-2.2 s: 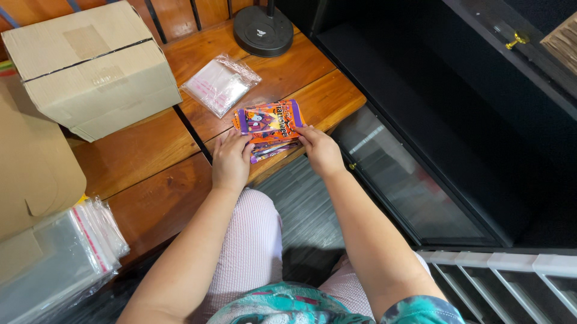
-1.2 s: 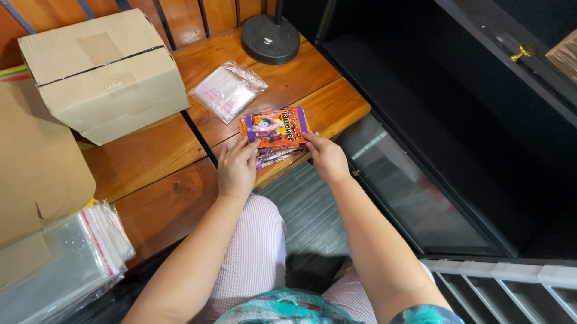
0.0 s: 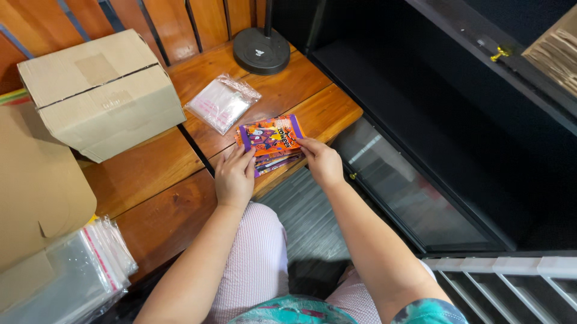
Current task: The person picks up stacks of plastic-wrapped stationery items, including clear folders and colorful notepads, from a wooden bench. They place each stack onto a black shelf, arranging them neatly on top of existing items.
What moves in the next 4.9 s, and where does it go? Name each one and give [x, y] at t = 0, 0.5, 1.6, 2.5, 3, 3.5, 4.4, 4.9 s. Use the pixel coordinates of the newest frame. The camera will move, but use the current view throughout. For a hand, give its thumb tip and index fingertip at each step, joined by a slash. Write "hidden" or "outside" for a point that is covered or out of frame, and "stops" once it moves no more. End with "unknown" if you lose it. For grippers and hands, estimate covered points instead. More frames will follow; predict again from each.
orange Halloween packet with ghost picture: [271, 136] [302, 107] outside outside outside outside outside hidden
left hand: [254, 159]/[255, 149] [272, 134]/[276, 122] outside outside outside outside [278, 169]/[269, 154] [274, 180]/[252, 157]
right hand: [304, 147]/[298, 139] [337, 123]/[333, 113] outside outside outside outside [389, 157]/[384, 152] [317, 163]/[317, 151]

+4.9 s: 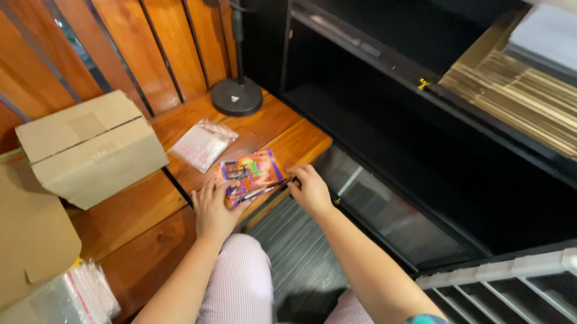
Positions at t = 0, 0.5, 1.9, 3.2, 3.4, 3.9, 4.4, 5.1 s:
left hand: [250, 202]/[229, 184] [245, 198]/[233, 181] [239, 191]/[242, 183] stops
right hand: [289, 184]/[287, 173] [277, 185]/[275, 167] stops

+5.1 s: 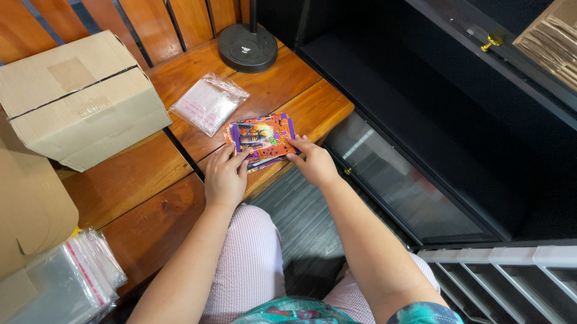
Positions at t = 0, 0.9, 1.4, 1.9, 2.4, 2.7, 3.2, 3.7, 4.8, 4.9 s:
orange trick-or-treat packet with haunted house picture: [262, 140] [264, 138] [265, 137] [322, 117] [472, 85] outside outside outside outside outside
left hand: [247, 161]/[249, 151] [248, 160]/[250, 151] [248, 158]/[248, 145] [293, 143]/[295, 129] [403, 119]/[415, 103] [548, 70]/outside outside outside outside outside
right hand: [288, 155]/[288, 140] [292, 152]/[290, 143] [294, 145]/[292, 140] [355, 136]/[355, 128] [525, 130]/[538, 119] outside outside outside outside outside

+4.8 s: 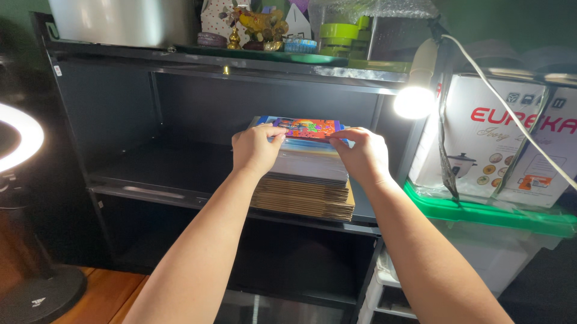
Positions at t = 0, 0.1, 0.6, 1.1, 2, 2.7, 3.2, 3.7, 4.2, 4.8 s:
left hand: [282, 136]/[286, 132] [282, 137]/[286, 133] [274, 135]/[276, 124] [216, 237]/[217, 223] outside outside outside outside outside outside
right hand: [334, 139]/[333, 134] [334, 141]/[332, 136] [337, 137]/[337, 130] [259, 243]/[255, 241] outside outside outside outside outside outside

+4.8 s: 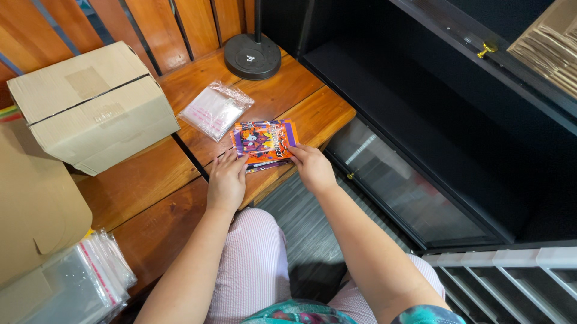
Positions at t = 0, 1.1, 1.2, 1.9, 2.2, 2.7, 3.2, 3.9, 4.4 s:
orange Halloween packet with ghost picture: [265, 144] [266, 145] [265, 145] [266, 145] [265, 144] [265, 143] [264, 140] [289, 131] [445, 103]
left hand: [247, 166]/[248, 156] [250, 166]/[247, 156] [249, 166]/[247, 156] [249, 165]/[247, 157] [249, 165]/[246, 157] [247, 165]/[246, 157] [248, 160]/[246, 156] [261, 149]/[262, 142] [367, 131]/[373, 122]
right hand: [291, 157]/[289, 148] [293, 160]/[289, 147] [292, 160]/[289, 147] [291, 160]/[289, 147] [291, 161]/[289, 147] [290, 157]/[289, 148] [291, 154]/[288, 149] [318, 146]/[316, 139] [480, 141]/[484, 132]

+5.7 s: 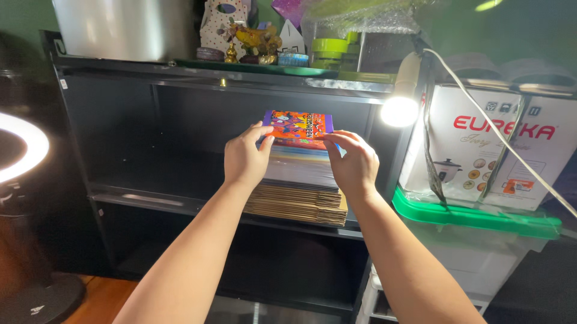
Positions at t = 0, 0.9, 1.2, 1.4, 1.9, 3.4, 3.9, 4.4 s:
orange Halloween packet with ghost picture: [298, 125] [295, 138] [297, 138] [295, 140] [295, 140] hidden hidden hidden
left hand: [272, 138]/[272, 131] [274, 142]/[277, 142] [269, 144]/[273, 131] [253, 157]/[254, 142] [162, 316]/[162, 300] outside outside outside
right hand: [324, 141]/[325, 137] [325, 148]/[323, 145] [327, 146]/[324, 141] [321, 156]/[317, 151] [214, 283]/[210, 283] outside outside outside

